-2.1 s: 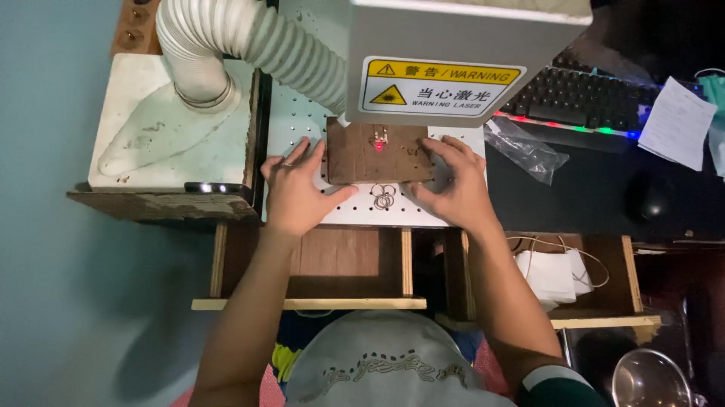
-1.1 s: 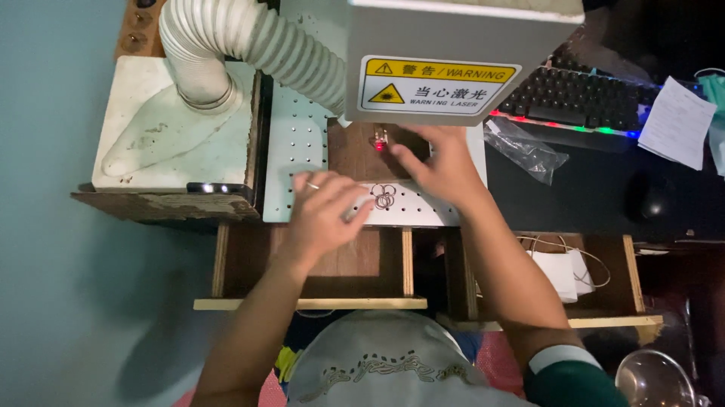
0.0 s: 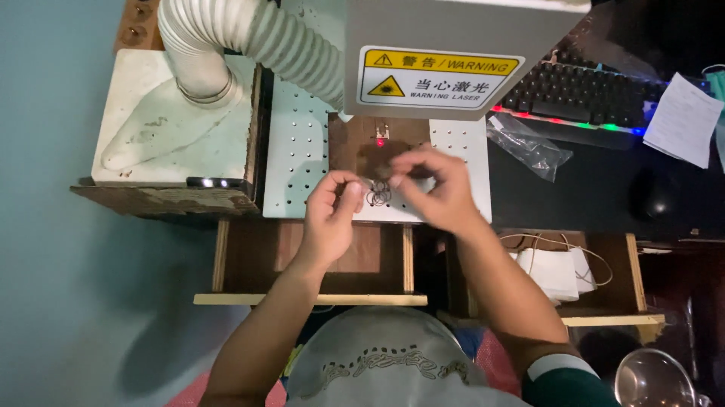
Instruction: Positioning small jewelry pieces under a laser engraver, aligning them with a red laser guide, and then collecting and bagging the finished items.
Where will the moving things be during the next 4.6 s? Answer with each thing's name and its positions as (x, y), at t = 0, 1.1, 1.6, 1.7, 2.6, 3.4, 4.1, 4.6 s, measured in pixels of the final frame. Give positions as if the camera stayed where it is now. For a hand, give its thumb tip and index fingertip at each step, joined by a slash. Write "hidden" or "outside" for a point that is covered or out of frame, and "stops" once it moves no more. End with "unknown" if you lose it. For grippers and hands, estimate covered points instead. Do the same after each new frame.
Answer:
small metal ring: (369, 185) (393, 136) (384, 140) stops
left hand: (353, 188)/(361, 187) (374, 159)/(360, 137) (377, 151)/(369, 139) (378, 147)/(373, 138) (356, 174)/(330, 136) (352, 179)/(327, 136) stops
right hand: (391, 178)/(392, 164) (402, 140)/(412, 139) (397, 146)/(409, 134) (396, 146)/(408, 134) (416, 180)/(437, 138) (413, 187)/(423, 143) stops

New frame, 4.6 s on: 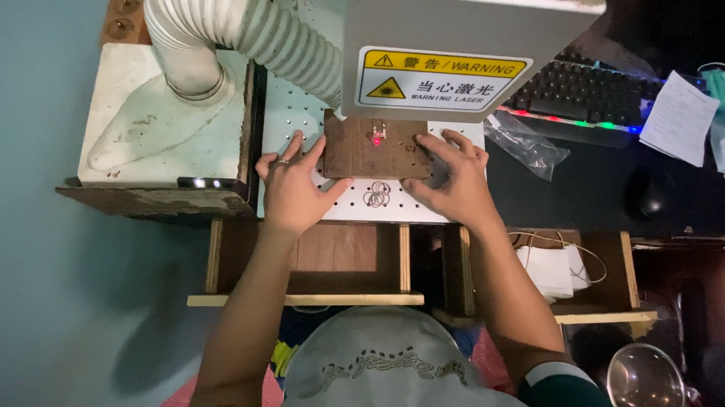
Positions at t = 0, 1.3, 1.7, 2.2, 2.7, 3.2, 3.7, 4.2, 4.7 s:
small metal ring: hidden hidden hidden hidden (385, 183) (385, 182) (393, 182) (388, 171) (379, 140)
left hand: (350, 181)/(322, 137) (377, 214)/(375, 203) (389, 196)/(387, 193) (379, 193)/(382, 188) (379, 185)/(379, 184) (383, 189)/(381, 188) (380, 188)/(383, 182) (382, 169)/(384, 169) (372, 148)/(366, 142)
right hand: (410, 187)/(420, 141) (413, 150)/(419, 123) (384, 141)/(378, 133) (421, 107)/(422, 84) (392, 182)/(388, 173) (395, 176)/(391, 177) (398, 182)/(398, 179) (391, 176)/(392, 172) (390, 144)/(394, 136)

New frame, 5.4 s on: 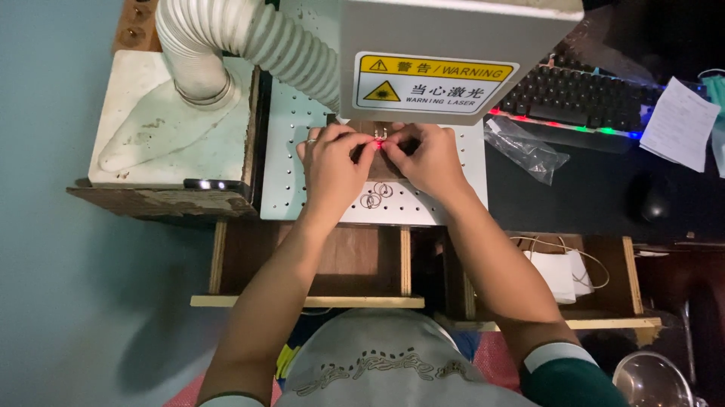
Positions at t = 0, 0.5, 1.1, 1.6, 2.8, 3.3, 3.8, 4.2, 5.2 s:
left hand: (374, 145)/(370, 142) (348, 189)/(319, 143) (342, 180)/(322, 142) (341, 181)/(322, 143) (341, 181)/(322, 143) (342, 184)/(319, 142) (342, 184)/(320, 140) (342, 184)/(329, 143) (340, 182)/(334, 155)
right hand: (389, 144)/(394, 128) (414, 192)/(425, 145) (406, 190)/(420, 148) (405, 189)/(420, 147) (404, 191)/(420, 148) (406, 194)/(422, 146) (411, 175)/(435, 129) (384, 149)/(379, 134) (391, 194)/(391, 190)

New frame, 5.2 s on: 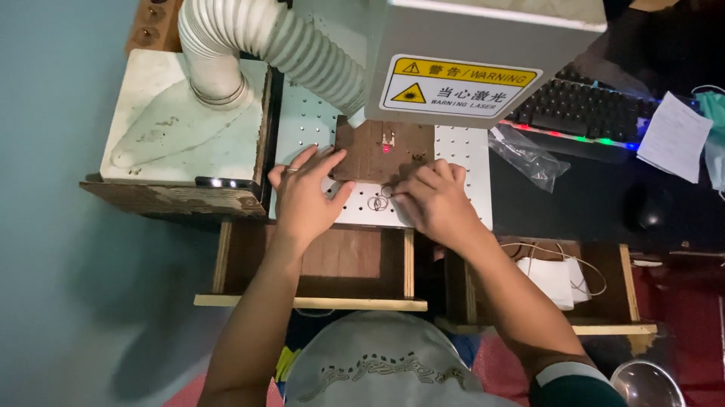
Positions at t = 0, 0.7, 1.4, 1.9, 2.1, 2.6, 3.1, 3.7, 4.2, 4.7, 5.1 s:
small metal ring: (389, 191) (403, 172) (395, 180) (388, 145) stops
left hand: (349, 183)/(343, 157) (395, 172)/(400, 166) (387, 174)/(389, 172) (376, 152)/(370, 146) (378, 150)/(375, 145) (377, 149)/(376, 147) (377, 148)/(375, 147) (361, 182)/(334, 139) stops
right hand: (399, 197)/(398, 192) (402, 179)/(408, 169) (404, 181)/(411, 172) (399, 148)/(402, 144) (399, 148)/(404, 144) (394, 149)/(396, 139) (394, 150)/(397, 137) (418, 190)/(430, 151) stops

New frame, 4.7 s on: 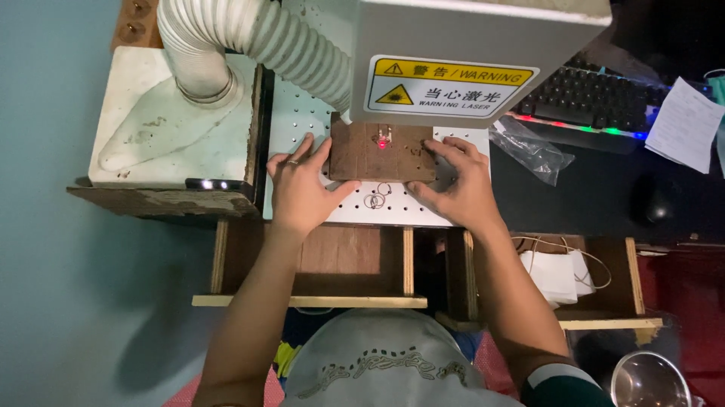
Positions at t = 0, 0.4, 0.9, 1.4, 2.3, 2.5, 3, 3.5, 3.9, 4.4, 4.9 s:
small metal ring: hidden hidden hidden (373, 202) (373, 202) (373, 202) (369, 199) (368, 196) (376, 186) (386, 187) (386, 148)
left hand: (360, 183)/(328, 140) (359, 183)/(328, 139) (360, 184)/(328, 140) (361, 188)/(323, 136) (377, 210)/(371, 203) (371, 209)/(367, 209) (364, 205)/(361, 205) (363, 202)/(362, 202) (362, 186)/(367, 181) (380, 190)/(365, 178) (379, 155)/(372, 151)
right hand: (416, 191)/(429, 148) (415, 190)/(429, 149) (417, 191)/(428, 149) (418, 192)/(432, 145) (410, 151)/(406, 131) (390, 149)/(384, 141) (416, 103)/(413, 99) (411, 141)/(414, 132) (380, 190)/(380, 188) (388, 190)/(383, 188) (401, 153)/(399, 146)

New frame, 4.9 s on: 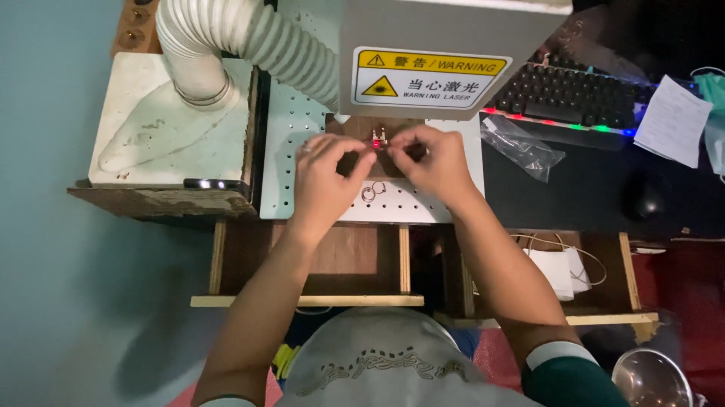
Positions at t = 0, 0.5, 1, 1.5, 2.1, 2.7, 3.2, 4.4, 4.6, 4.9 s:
left hand: (372, 152)/(365, 149) (369, 145)/(369, 143) (370, 143)/(368, 144) (347, 184)/(323, 140) stops
right hand: (394, 151)/(392, 144) (387, 145)/(386, 138) (386, 143)/(382, 137) (404, 190)/(418, 146) (404, 187)/(415, 148) (404, 188)/(415, 150) (403, 190)/(419, 149) (383, 143)/(377, 137) (395, 115)/(396, 106) (389, 167)/(392, 167)

